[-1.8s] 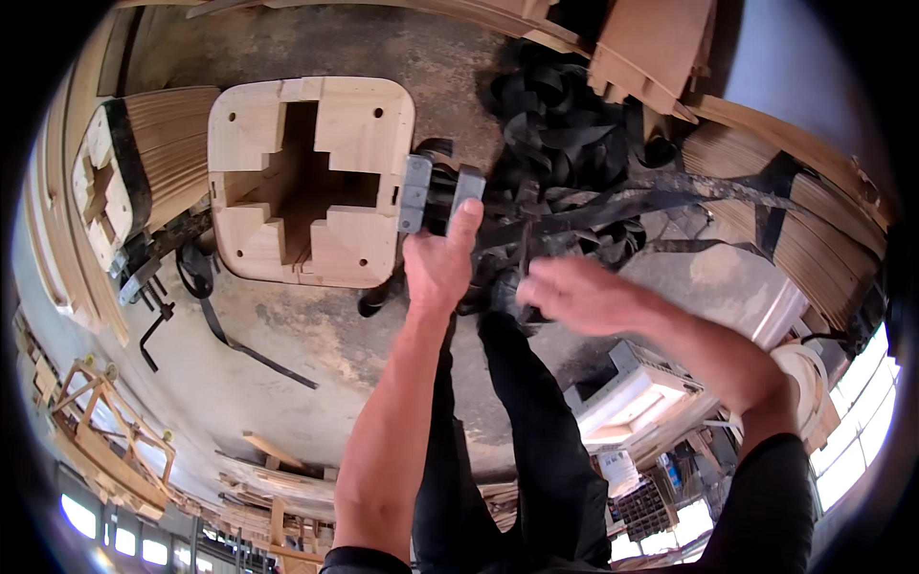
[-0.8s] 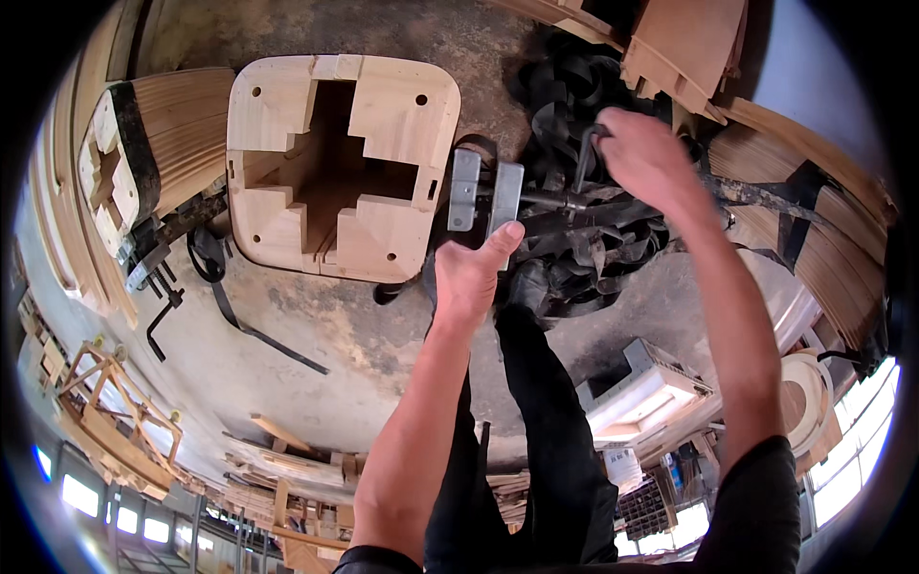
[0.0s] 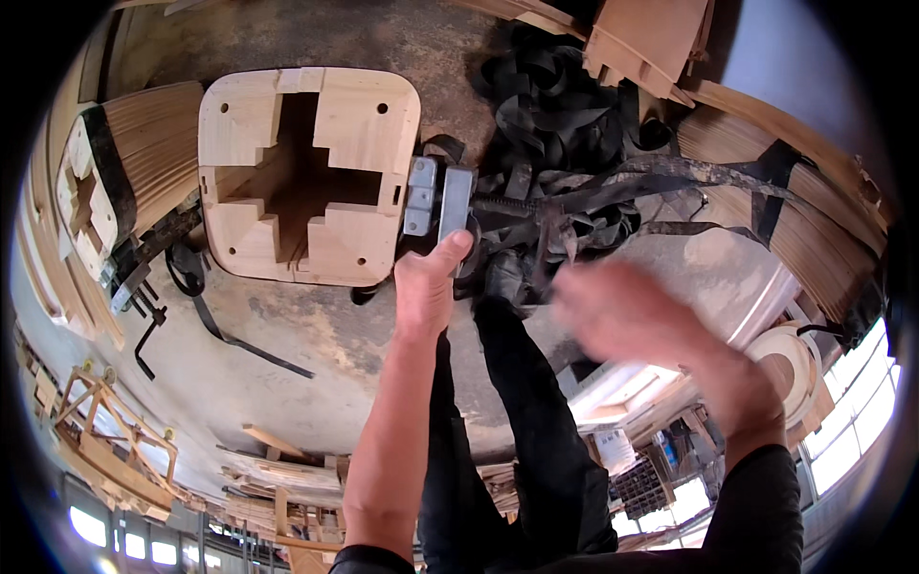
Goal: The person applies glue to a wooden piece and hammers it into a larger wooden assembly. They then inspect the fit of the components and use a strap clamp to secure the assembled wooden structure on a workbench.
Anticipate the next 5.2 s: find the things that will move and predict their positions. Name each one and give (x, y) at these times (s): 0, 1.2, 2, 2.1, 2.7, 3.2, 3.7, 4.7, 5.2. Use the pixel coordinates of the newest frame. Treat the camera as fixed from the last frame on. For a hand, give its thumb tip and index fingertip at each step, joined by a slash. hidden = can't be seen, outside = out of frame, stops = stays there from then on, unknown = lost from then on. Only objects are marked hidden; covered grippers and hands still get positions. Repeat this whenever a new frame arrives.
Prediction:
metal strap clamp with black webbing and crank: (451, 201) (485, 221) (415, 318) (415, 367) (436, 570) outside outside outside outside
left hand: (471, 234)/(466, 224) (515, 264)/(494, 229) (443, 351)/(417, 314) (436, 400)/(409, 355) outside/(411, 546) outside outside outside outside
right hand: (575, 265)/(582, 266) (433, 111)/(444, 100) (371, 431)/(361, 423) (397, 474)/(387, 465) outside (467, 529)/(458, 522) outside outside (426, 525)/(406, 518)

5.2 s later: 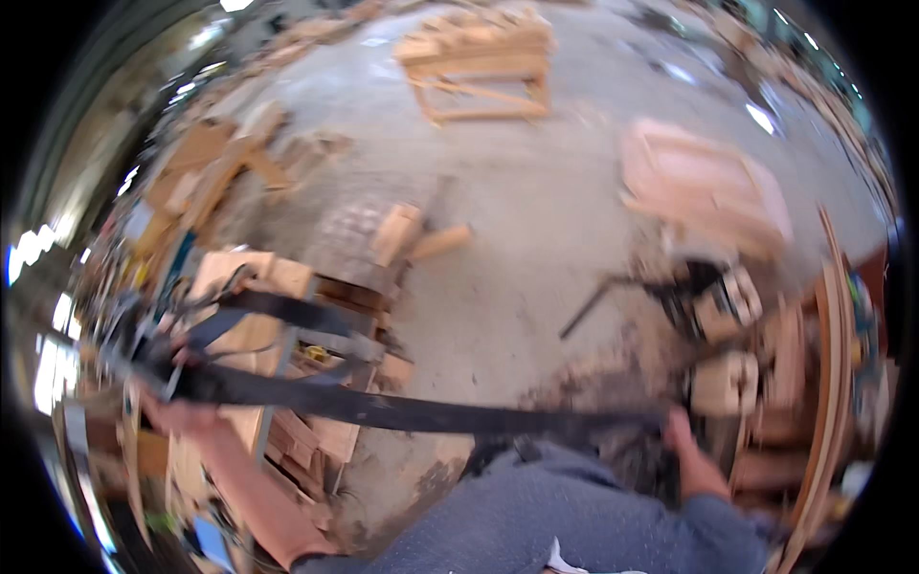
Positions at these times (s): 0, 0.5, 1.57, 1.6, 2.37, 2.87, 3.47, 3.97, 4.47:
metal strap clamp with black webbing and crank: (146, 356) (202, 353) (361, 335) (361, 335) (276, 373) (148, 426) (198, 430) (214, 394) (229, 389)
left hand: (121, 387)/(143, 337) (186, 375)/(204, 334) (334, 352)/(372, 320) (335, 353)/(374, 320) (258, 392)/(275, 362) (93, 451)/(91, 427) (197, 451)/(208, 426) (213, 406)/(227, 394) (226, 400)/(237, 398)

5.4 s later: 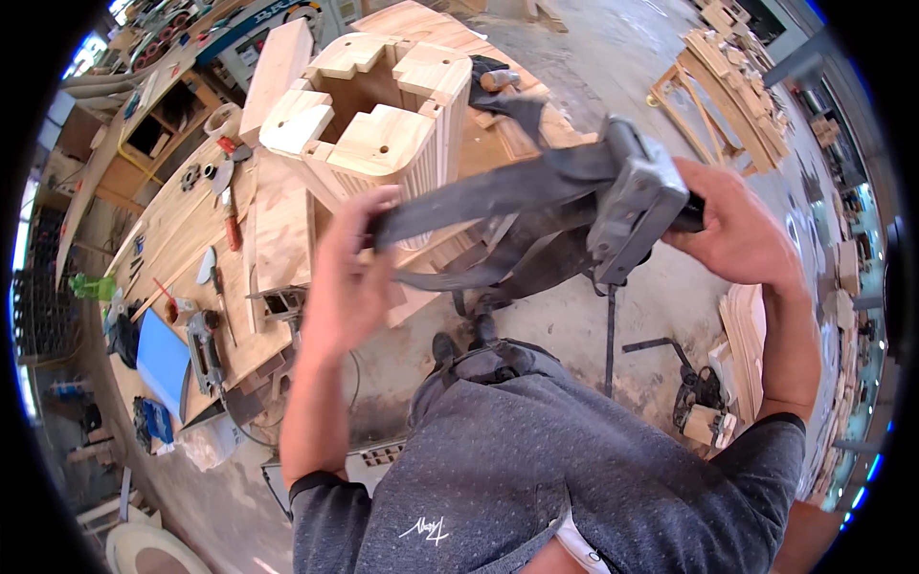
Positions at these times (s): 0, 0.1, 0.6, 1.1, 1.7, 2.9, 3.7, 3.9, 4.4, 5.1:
metal strap clamp with black webbing and crank: (635, 201) (648, 179) (554, 99) (548, 99) (592, 109) (540, 109) (519, 125) (510, 125) (520, 131) (551, 153)
left hand: (382, 250)/(392, 193) (288, 239)/(296, 188) (250, 48)/(248, 75) (456, 81)/(438, 70) (401, 90)/(417, 81) (333, 21)/(323, 18) (247, 159)/(267, 128) (267, 185)/(263, 147) (289, 182)/(287, 189) (282, 175)/(293, 188)
right hand: (666, 231)/(648, 181) (672, 210)/(654, 163) (582, 127)/(575, 119) (574, 131)/(569, 125) (623, 139)/(607, 114) (564, 137)/(559, 132) (555, 163)/(546, 158) (550, 161)/(547, 159) (559, 160)/(555, 157) (577, 170)/(567, 164)

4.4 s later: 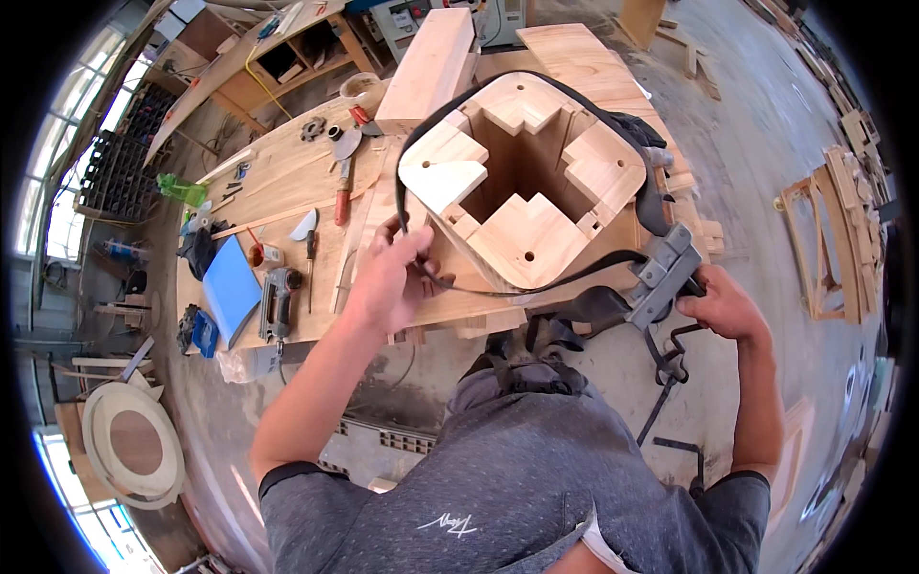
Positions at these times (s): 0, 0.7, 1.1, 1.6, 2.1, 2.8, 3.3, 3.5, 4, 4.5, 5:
metal strap clamp with black webbing and crank: (663, 276) (679, 289) (674, 288) (661, 289) (622, 273) (608, 269) (614, 271) (624, 264) (632, 255) stops
left hand: (423, 228)/(418, 227) (417, 210)/(424, 226) (634, 345)/(620, 285) (579, 338)/(578, 332) (475, 351)/(477, 341) (488, 306)/(498, 264) (564, 301)/(593, 240) (560, 307)/(594, 242) (546, 319)/(560, 282) (589, 340)/(560, 284) (570, 340)/(540, 311)
right hand: (683, 307)/(681, 296) (693, 321)/(687, 304) (692, 321)/(682, 297) (679, 321)/(671, 305) (641, 309)/(640, 306) (623, 307)/(633, 315) (636, 307)/(640, 314) (643, 299)/(654, 306) (652, 291)/(666, 302) (650, 288)/(660, 296) (651, 288)/(659, 294)

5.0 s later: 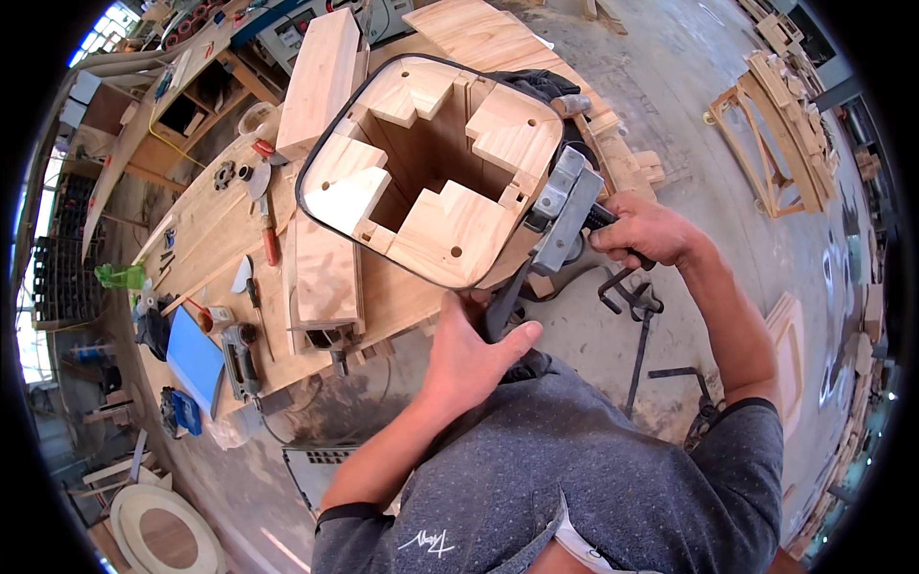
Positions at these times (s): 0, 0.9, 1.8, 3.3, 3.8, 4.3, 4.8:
metal strap clamp with black webbing and crank: (567, 210) (553, 220) (556, 218) (559, 223) (552, 231) stops
left hand: (527, 321)/(488, 299) (475, 333)/(463, 322) (419, 270)/(416, 256) (307, 167)/(312, 194) (309, 160)/(315, 182) (366, 126)/(345, 137) (362, 123)/(341, 131)
right hand: (597, 243)/(608, 247) (582, 253)/(596, 264) (591, 248)/(609, 257) (592, 250)/(600, 253) (586, 254)/(592, 255) stops

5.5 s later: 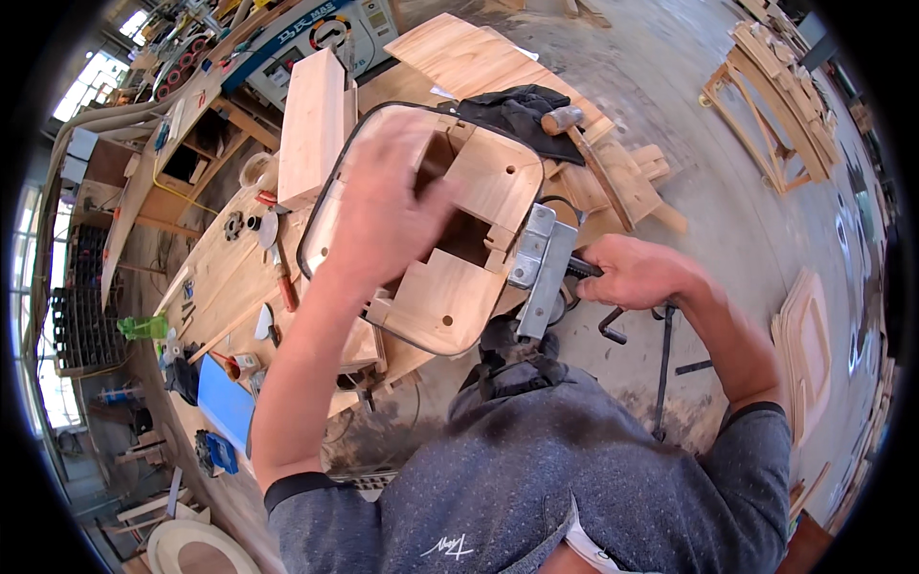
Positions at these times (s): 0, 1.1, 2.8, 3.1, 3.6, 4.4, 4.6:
metal strap clamp with black webbing and crank: (543, 268) (542, 275) (553, 267) (564, 276) (555, 269) (545, 264) (549, 258)
left hand: (455, 185)/(429, 126) (524, 332)/(580, 237) (535, 332)/(597, 237) (532, 332)/(599, 250) (533, 329)/(596, 247) (489, 341)/(470, 248) (487, 323)/(476, 246)
right hand: (587, 292)/(601, 293) (596, 374)/(597, 349) (623, 389)/(630, 377) (692, 239)/(688, 254) (651, 294)/(649, 266) (628, 294)/(636, 275) (638, 284)/(632, 280)

